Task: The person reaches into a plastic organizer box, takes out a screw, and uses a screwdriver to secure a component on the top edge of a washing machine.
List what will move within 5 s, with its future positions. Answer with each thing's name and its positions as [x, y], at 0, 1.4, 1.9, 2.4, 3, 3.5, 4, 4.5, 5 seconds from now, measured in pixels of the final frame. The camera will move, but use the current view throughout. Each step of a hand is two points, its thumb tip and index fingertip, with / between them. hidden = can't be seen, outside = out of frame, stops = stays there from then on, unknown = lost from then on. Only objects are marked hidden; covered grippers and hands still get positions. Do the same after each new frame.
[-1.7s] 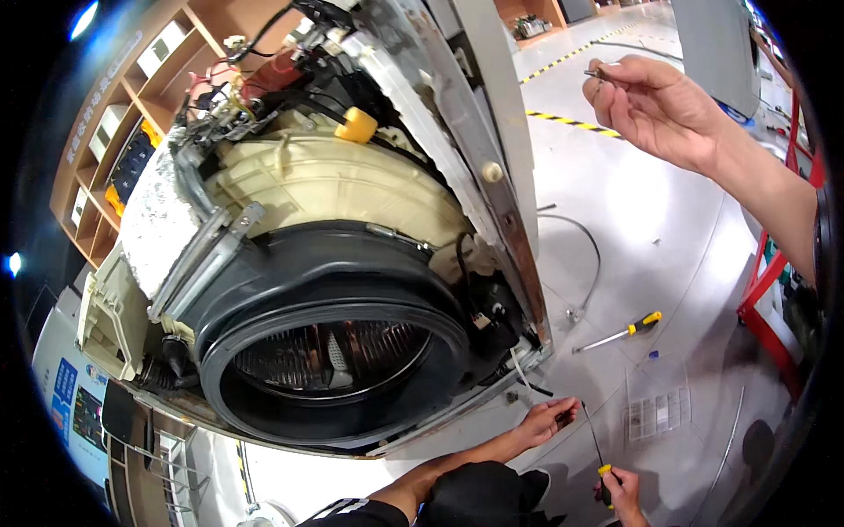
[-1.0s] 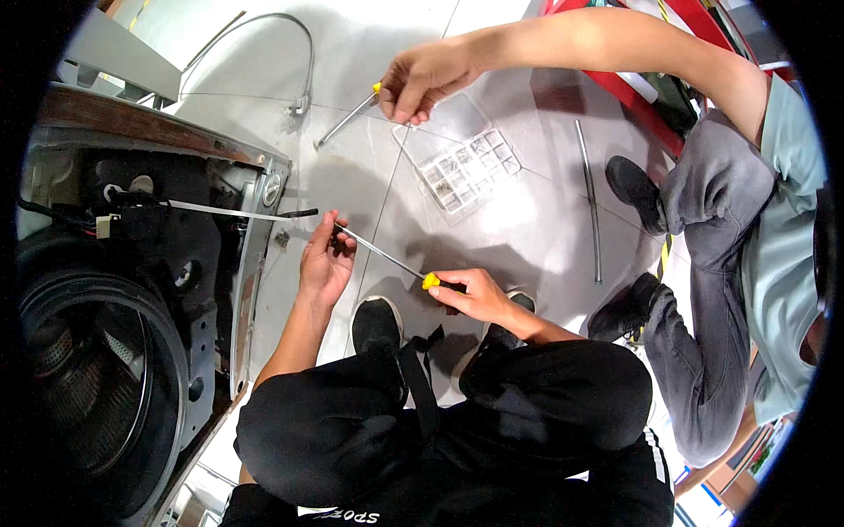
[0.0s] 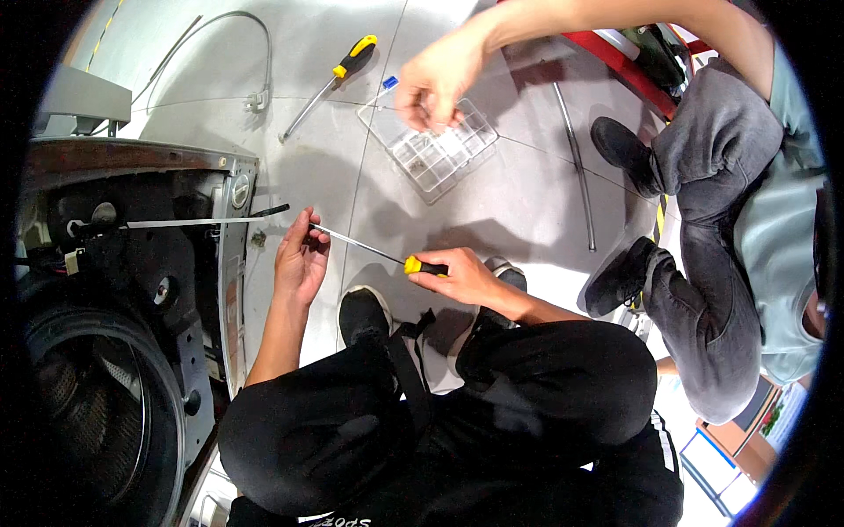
small screw: [311, 224] [306, 215] [299, 213] [297, 210] [301, 212] [304, 212] [307, 209] [314, 194] [310, 210]
left hand: [300, 215]/[309, 209] [293, 215]/[301, 210] [290, 216]/[297, 210] [289, 215]/[296, 205] [290, 213]/[297, 205] [291, 213]/[301, 202] [290, 213]/[305, 201] [281, 206]/[307, 195] [297, 211]/[310, 205]
right hand: [415, 278]/[413, 256] [420, 280]/[415, 256] [422, 275]/[414, 260] [422, 275]/[412, 263] [426, 266]/[413, 261] [428, 265]/[417, 266] [427, 267]/[419, 266] [435, 256]/[422, 261] [433, 263]/[424, 266]

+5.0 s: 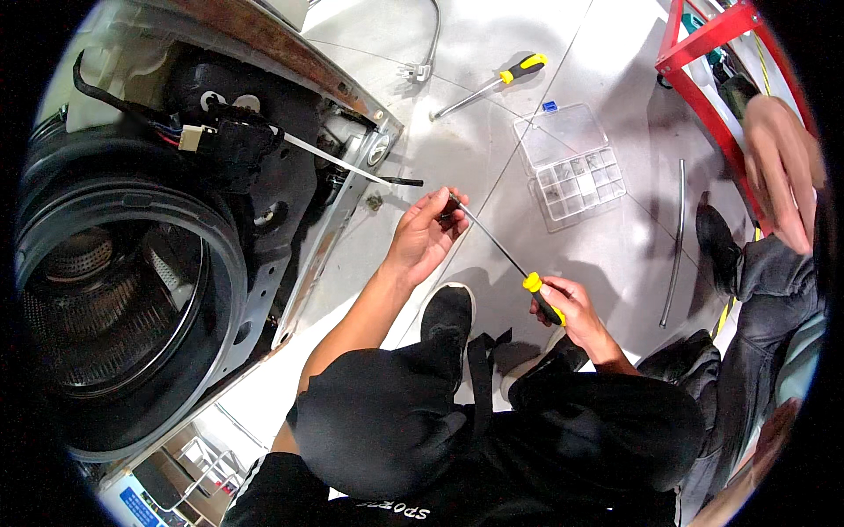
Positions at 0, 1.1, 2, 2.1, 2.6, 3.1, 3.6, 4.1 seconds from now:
yellow and black screwdriver: [520, 269] [511, 269] [512, 269] [514, 269] [513, 269] [513, 267] [511, 265] [507, 244]
small screw: [452, 196] [439, 191] [441, 192] [442, 191] [442, 193] [442, 193] [442, 196] [427, 185]
left hand: [440, 192]/[453, 192] [431, 195]/[443, 188] [434, 195]/[444, 189] [434, 193]/[446, 189] [434, 195]/[445, 190] [434, 195]/[443, 192] [433, 198]/[443, 194] [417, 186]/[427, 184]
right hand: [543, 288]/[530, 287] [525, 305]/[528, 280] [527, 303]/[527, 281] [529, 303]/[528, 281] [529, 302]/[529, 281] [534, 294]/[527, 283] [536, 290]/[528, 278] [533, 285]/[533, 258]

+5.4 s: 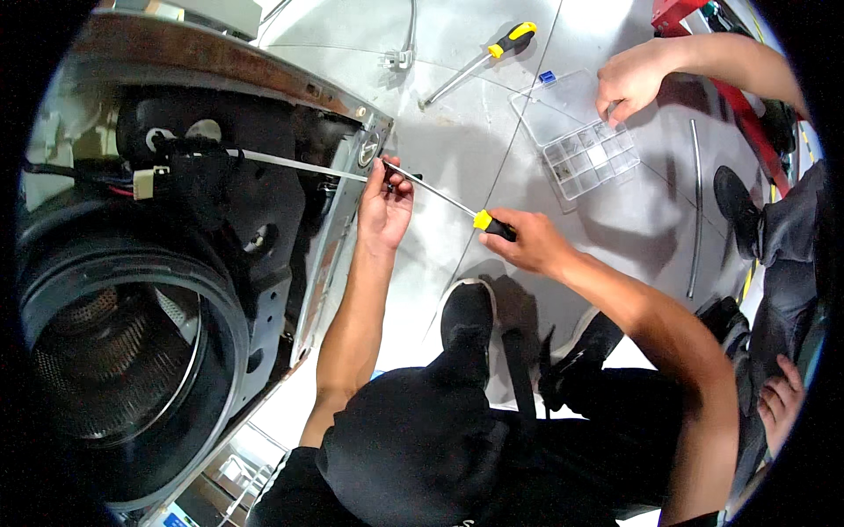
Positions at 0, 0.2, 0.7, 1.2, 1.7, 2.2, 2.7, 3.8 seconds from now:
yellow and black screwdriver: [467, 211] [466, 203] [465, 196] [467, 232] [460, 224] [450, 222] [450, 220] [443, 225]
small screw: [382, 161] [381, 158] [385, 140] [384, 188] [380, 175] [379, 177] [379, 173] [371, 180]
left hand: [374, 162]/[387, 159] [373, 159]/[385, 156] [378, 138]/[389, 139] [376, 188]/[386, 190] [350, 200]/[344, 194] [348, 181]/[334, 181] [346, 195]/[301, 195] [349, 196]/[337, 195]
right hand: [485, 239]/[486, 222] [485, 229]/[487, 208] [496, 226]/[493, 213] [483, 253]/[485, 235] [475, 242]/[476, 229] [467, 240]/[470, 228] [466, 237]/[467, 227] [459, 242]/[460, 231]

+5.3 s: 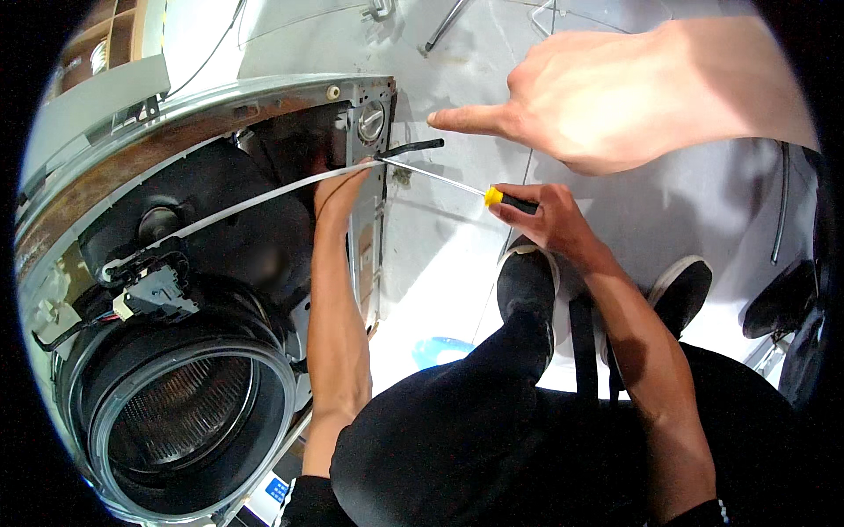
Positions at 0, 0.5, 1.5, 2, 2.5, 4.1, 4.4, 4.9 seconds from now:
yellow and black screwdriver: [476, 191] [476, 189] [475, 194] [485, 189] [531, 176] [564, 160] [557, 166] [536, 167]
small screw: [377, 158] [376, 158] [376, 157] [386, 151] [436, 112] hidden hidden [463, 111]
left hand: [371, 163]/[367, 162] [370, 160]/[357, 166] [369, 161]/[366, 163] [375, 158]/[364, 160] [375, 156]/[343, 169] [368, 178]/[335, 162] [383, 154]/[347, 151] [376, 164]/[353, 154]
right hand: [494, 210]/[497, 196] [496, 209]/[498, 192] [494, 209]/[499, 189] [500, 206]/[504, 188] [550, 194]/[551, 178] [582, 178]/[586, 158] [579, 186]/[587, 163] [535, 185]/[535, 172]

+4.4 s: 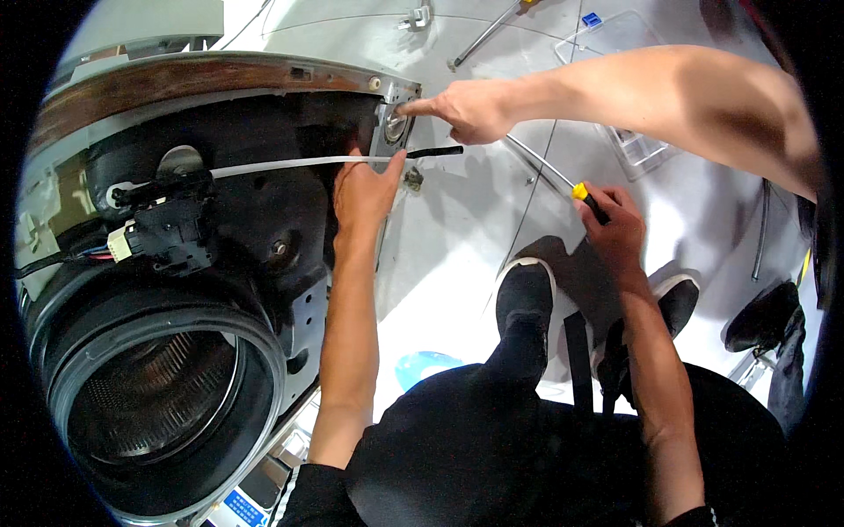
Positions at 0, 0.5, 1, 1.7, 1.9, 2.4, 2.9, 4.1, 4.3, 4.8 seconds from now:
left hand: [402, 156]/[363, 149] [391, 166]/[368, 154] [395, 157]/[370, 160] [397, 153]/[379, 152] [394, 160]/[383, 166] [397, 153]/[377, 165] [397, 145]/[386, 133] [392, 140]/[380, 130] stops
right hand: [581, 206]/[589, 186] [544, 199]/[546, 187] [411, 128]/[403, 120] [407, 134]/[398, 126] [409, 134]/[400, 127] [411, 129]/[404, 123] [409, 135]/[405, 132] [411, 119]/[411, 131] [403, 119]/[400, 135] [392, 124]/[397, 135]

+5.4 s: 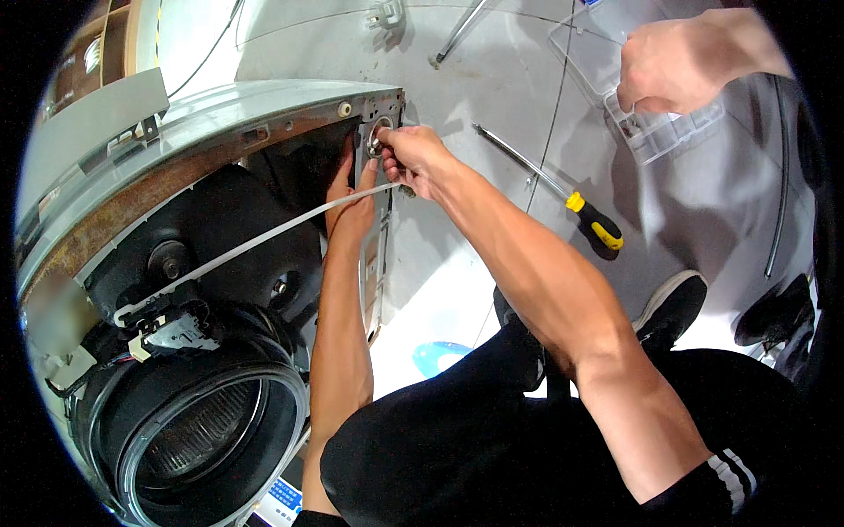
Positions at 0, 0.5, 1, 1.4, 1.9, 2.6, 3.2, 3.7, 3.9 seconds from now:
left hand: [373, 160]/[356, 142] [380, 160]/[355, 142] [380, 162]/[358, 139] [383, 174]/[355, 139] [376, 178]/[355, 138] [380, 176]/[353, 146] [380, 158]/[358, 136] [384, 165]/[352, 137] [377, 176]/[341, 150]
right hand: [376, 133]/[384, 145] [404, 123]/[406, 137] [404, 140]/[392, 125] [398, 142]/[384, 132] [395, 136]/[390, 134] [393, 140]/[392, 139] [391, 138]/[393, 134] [378, 137]/[381, 149] [378, 135]/[382, 145]

